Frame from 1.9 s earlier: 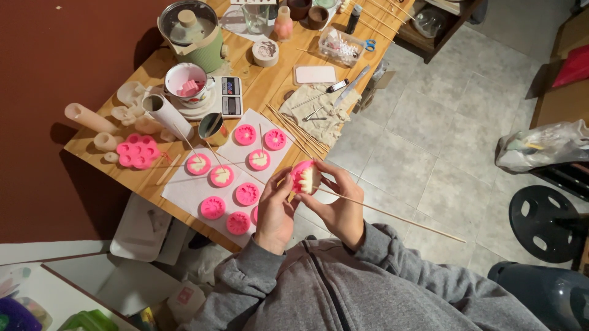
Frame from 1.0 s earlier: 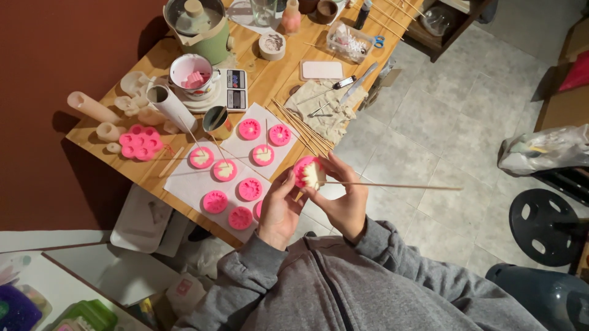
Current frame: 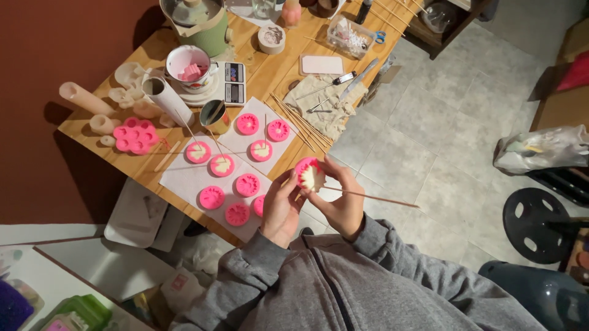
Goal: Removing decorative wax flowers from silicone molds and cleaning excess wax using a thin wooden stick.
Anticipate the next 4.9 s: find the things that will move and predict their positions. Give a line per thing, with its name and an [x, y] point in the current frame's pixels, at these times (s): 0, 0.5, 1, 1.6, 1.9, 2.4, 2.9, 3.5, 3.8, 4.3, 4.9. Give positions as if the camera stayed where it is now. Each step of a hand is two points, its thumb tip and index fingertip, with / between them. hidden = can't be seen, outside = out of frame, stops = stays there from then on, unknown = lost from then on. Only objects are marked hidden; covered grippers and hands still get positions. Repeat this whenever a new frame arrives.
round pink silicone mold: [306, 171] [309, 186] [194, 197] [183, 182] stops
cream wax flower on a skewer: [314, 178] [323, 191] [344, 189] [342, 191] [366, 196] [455, 155] [499, 68] outside outside outside outside
left hand: [297, 169]/[293, 170] [298, 179]/[294, 183] [182, 193]/[178, 194] [179, 196]/[185, 206] [350, 220]/[337, 177] [488, 162]/[499, 117] [517, 77]/[525, 21] outside outside [417, 2]/outside [415, 1]/outside
right hand: [301, 192]/[326, 156] [309, 204]/[332, 168] [330, 200]/[350, 172] [338, 204]/[353, 174] [392, 191]/[354, 183] [498, 164]/[462, 176] [495, 90]/[498, 82] outside outside outside outside

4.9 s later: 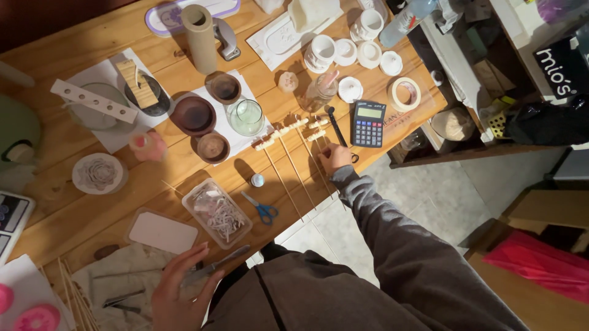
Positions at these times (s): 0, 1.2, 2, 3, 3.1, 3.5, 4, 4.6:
left hand: [222, 278]/[206, 253] [213, 290]/[211, 283] outside outside outside outside outside outside
right hand: [321, 155]/[325, 155] [290, 232]/[285, 232] outside outside outside outside outside outside

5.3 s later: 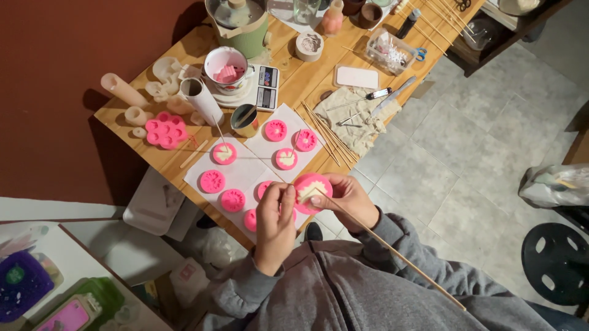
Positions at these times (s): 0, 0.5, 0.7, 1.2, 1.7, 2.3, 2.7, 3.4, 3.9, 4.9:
round pink silicone mold: [312, 193] [313, 201] [302, 209] [223, 276] outside outside outside outside [215, 256] [263, 227]
cream wax flower on a skewer: [312, 192] [313, 200] [302, 208] [221, 277] outside outside outside outside [215, 256] [262, 226]
left hand: [290, 187]/[299, 196] [290, 189]/[293, 193] [294, 192]/[291, 202] [197, 271]/[209, 261] outside outside outside outside [210, 263]/[209, 254] [245, 211]/[264, 204]
right hand: [306, 200]/[309, 186] [309, 209]/[309, 183] [301, 214]/[300, 191] [237, 243]/[223, 242] outside outside outside [188, 322]/[169, 325] [234, 231]/[203, 219] [281, 214]/[271, 203]

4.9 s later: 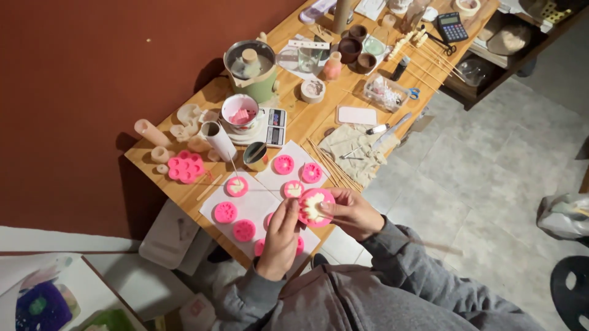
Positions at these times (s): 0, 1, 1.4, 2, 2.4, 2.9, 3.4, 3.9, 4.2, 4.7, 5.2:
cream wax flower on a skewer: [315, 207] [313, 204] [315, 205] [312, 212] [311, 210] [314, 211] [313, 219] [316, 203] [319, 211] [315, 211] [311, 203]
left hand: [293, 205]/[307, 200] [303, 210]/[304, 209] [301, 213]/[305, 211] [293, 200]/[305, 203] [297, 200]/[300, 206] [303, 202]/[297, 191] [298, 205]/[303, 196] [298, 205]/[289, 196] [307, 203]/[297, 189] [299, 202]/[298, 197] [299, 193]/[292, 187]
right hand: [322, 208]/[312, 200] [311, 211]/[310, 191] [314, 209]/[312, 193] [314, 222]/[307, 196] [321, 202]/[317, 192] [321, 211]/[318, 195] [321, 217]/[313, 200] [324, 202]/[319, 186] [326, 210]/[321, 194] [325, 207]/[318, 197] [326, 194]/[320, 185]

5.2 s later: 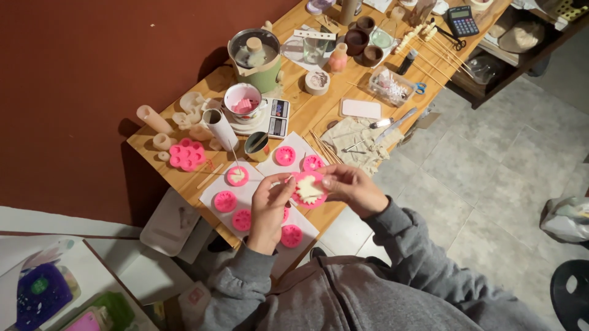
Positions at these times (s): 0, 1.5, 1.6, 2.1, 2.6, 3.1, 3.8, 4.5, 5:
round pink silicone mold: [309, 188] [308, 184] [308, 184] [310, 187] [306, 190] [309, 187] [304, 192] [259, 191] [259, 197]
cream wax flower on a skewer: [308, 189] [314, 187] [314, 187] [315, 188] [314, 191] [314, 191] [318, 185] [396, 183] [409, 192]
left hand: [296, 179]/[289, 173] [295, 185]/[295, 181] [295, 185]/[296, 182] [297, 187]/[297, 186] [292, 192]/[294, 190] [294, 188]/[293, 187] [296, 192]/[292, 190] [252, 180]/[247, 179] [255, 189]/[251, 185]
right hand: [323, 182]/[318, 172] [300, 203]/[329, 167] [302, 202]/[331, 168] [307, 202]/[336, 169] [307, 204]/[334, 169] [306, 200]/[333, 169] [309, 197]/[341, 162] [431, 176]/[371, 172] [442, 189]/[384, 181]

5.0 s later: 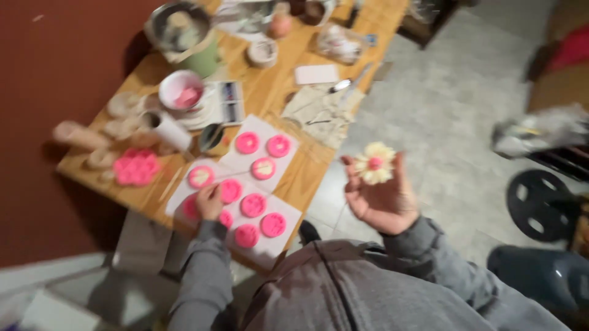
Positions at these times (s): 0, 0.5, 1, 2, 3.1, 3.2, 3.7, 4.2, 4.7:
round pink silicone mold: [229, 191] [225, 181] [230, 179] [230, 179] hidden hidden hidden hidden hidden
cream wax flower on a skewer: [375, 163] [366, 167] [368, 180] [500, 137] outside outside outside outside outside
left hand: [222, 184]/[217, 181] [217, 183]/[217, 177] [341, 214]/[300, 166] [523, 150]/[531, 93] [388, 52]/[379, 37] [374, 87]/[366, 74] [381, 86]/[375, 74] [393, 58]/[381, 46] [410, 34]/[406, 24]
right hand: [406, 153]/[348, 155] [395, 155]/[333, 160] [398, 175]/[336, 170] [501, 152]/[499, 147] outside outside outside outside outside

